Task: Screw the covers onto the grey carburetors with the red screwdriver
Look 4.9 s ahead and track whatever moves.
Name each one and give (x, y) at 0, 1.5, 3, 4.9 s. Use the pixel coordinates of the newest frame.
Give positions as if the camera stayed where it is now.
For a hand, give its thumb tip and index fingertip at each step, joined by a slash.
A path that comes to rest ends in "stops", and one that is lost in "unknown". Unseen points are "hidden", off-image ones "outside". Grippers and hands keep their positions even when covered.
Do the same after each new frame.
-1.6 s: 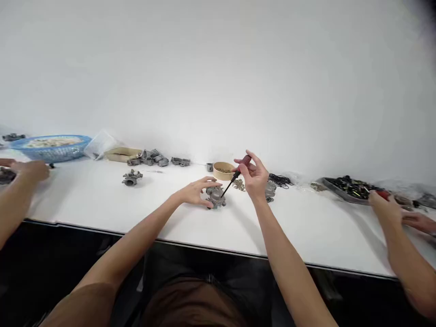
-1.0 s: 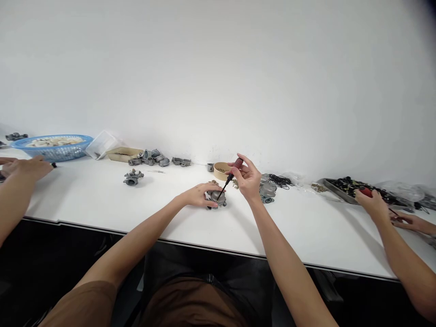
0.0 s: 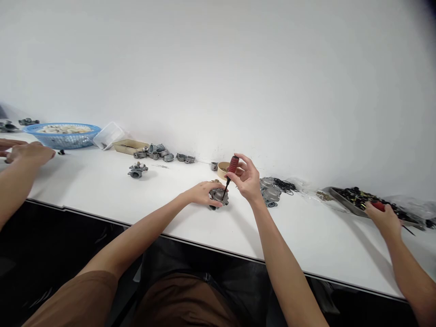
left hand: (222, 206)/(228, 191) (222, 206)/(228, 190) (222, 206)/(227, 190) (219, 198)/(220, 191)
right hand: (228, 173)/(235, 155) (232, 173)/(236, 158) (230, 175)/(236, 159) (220, 203)/(216, 186)

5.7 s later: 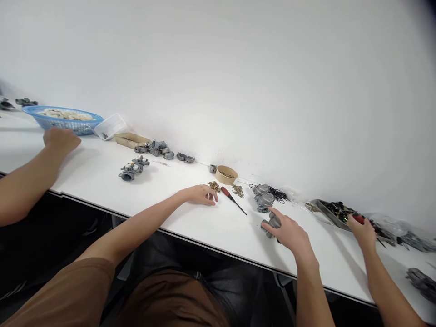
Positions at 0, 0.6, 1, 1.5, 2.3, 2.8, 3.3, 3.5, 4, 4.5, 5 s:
grey carburetor: (272, 225) (273, 218) (271, 216) (275, 217) stops
grey carburetor: (140, 163) (140, 163) (140, 163) (141, 162) (208, 189) (218, 198) stops
grey carburetor cover: (190, 160) (190, 160) (190, 160) (190, 160) (190, 160) (190, 160) (192, 159) (194, 159) (217, 166) (224, 184) (224, 188)
left hand: (214, 205)/(216, 203) (212, 199)/(214, 198) (190, 166)/(192, 164) (150, 164)/(146, 154) (204, 196)/(213, 190) (215, 188)/(223, 177) (197, 166)/(196, 161) (197, 167)/(196, 164) (215, 163)/(215, 159) (228, 172)/(224, 177) (211, 182)/(210, 180)
right hand: (264, 221)/(268, 210) (267, 218)/(278, 206) (263, 213)/(279, 205) (243, 187)/(249, 178) (225, 188)/(227, 185) (224, 188)/(226, 184) unknown

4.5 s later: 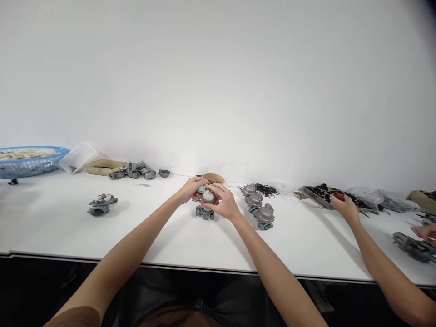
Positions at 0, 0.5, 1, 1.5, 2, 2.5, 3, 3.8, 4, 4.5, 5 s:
grey carburetor cover: (207, 194) (208, 198) (208, 198) (208, 197) (207, 199) (207, 200) stops
left hand: (210, 181)/(208, 187) (197, 194)/(196, 192) (197, 199)/(196, 196) (199, 199)/(198, 197) (200, 199)/(199, 197) (201, 196)/(199, 195) (206, 183)/(207, 181) (217, 188)/(216, 187) (217, 188)/(216, 187) (205, 197)/(206, 196) (206, 209)/(206, 210)
right hand: (202, 205)/(204, 186) (204, 200)/(206, 192) (205, 202)/(207, 192) (206, 201)/(207, 191) (204, 206)/(207, 193) (203, 208)/(206, 196) (212, 191)/(211, 185) (217, 188)/(216, 187) (216, 189)/(215, 187) (216, 193)/(217, 192) (212, 199)/(212, 198)

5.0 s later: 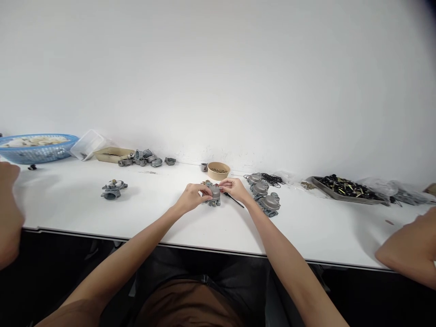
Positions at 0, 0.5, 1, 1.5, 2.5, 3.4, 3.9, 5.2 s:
red-handled screwdriver: (232, 199) (232, 199) (232, 199) (226, 190) (239, 168) (217, 179) (223, 175) (229, 175)
left hand: (213, 196)/(213, 197) (209, 194)/(210, 195) (207, 193)/(210, 193) (207, 193)/(209, 194) (218, 204)/(223, 188) (222, 203)/(221, 184) (222, 204)/(223, 186) (221, 204)/(222, 187)
right hand: (218, 187)/(219, 186) (221, 192)/(221, 191) (223, 186)/(223, 188) (221, 189)/(221, 186) (234, 170)/(246, 152) (224, 179)/(228, 162) (228, 175)/(236, 158) (228, 167)/(234, 156)

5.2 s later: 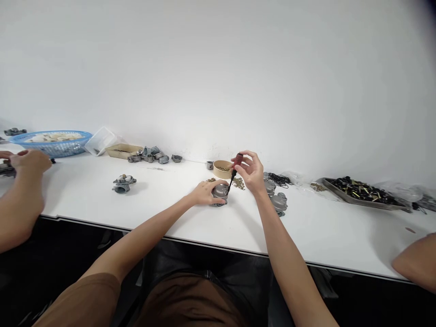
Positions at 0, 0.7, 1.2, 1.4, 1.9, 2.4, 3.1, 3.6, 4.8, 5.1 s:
left hand: (226, 202)/(227, 185) (226, 202)/(227, 185) (225, 202)/(228, 185) (225, 202)/(227, 185) (217, 204)/(221, 183) (217, 206)/(221, 183) (221, 196)/(224, 188) stops
right hand: (234, 165)/(240, 154) (238, 165)/(242, 156) (234, 166)/(241, 156) (233, 165)/(241, 155) (241, 162)/(254, 154) (233, 166)/(244, 156) (233, 167)/(239, 155) (229, 168)/(235, 155) (229, 170)/(237, 156) (231, 169)/(242, 156)

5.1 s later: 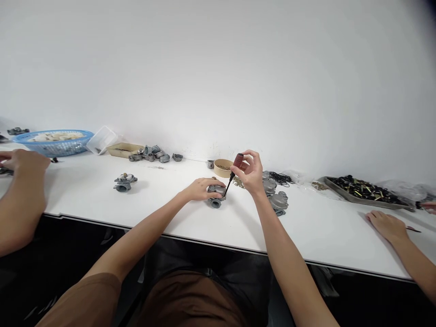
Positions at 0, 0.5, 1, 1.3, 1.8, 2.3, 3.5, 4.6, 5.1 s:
red-handled screwdriver: (233, 173) (232, 173) (230, 171) (239, 166) (228, 190) hidden (245, 199) stops
grey carburetor: (216, 195) (216, 196) (216, 196) (216, 195) (215, 194) (212, 190) (213, 191) (309, 169) (310, 191)
grey carburetor cover: (217, 189) (216, 188) (216, 188) (216, 189) (214, 187) (210, 185) (214, 189) (311, 164) (312, 187)
left hand: (223, 196)/(225, 187) (222, 196)/(225, 187) (222, 195)/(225, 187) (222, 196)/(225, 186) (222, 192)/(223, 186) (214, 177)/(211, 184) (215, 183)/(211, 188) (210, 185)/(207, 185) (211, 188)/(209, 189)
right hand: (232, 167)/(243, 155) (232, 169)/(241, 157) (227, 169)/(232, 153) (236, 162)/(244, 148) (226, 189)/(228, 186) (219, 182)/(217, 175) (212, 192)/(210, 179) (303, 169)/(309, 161) (307, 185)/(311, 183)

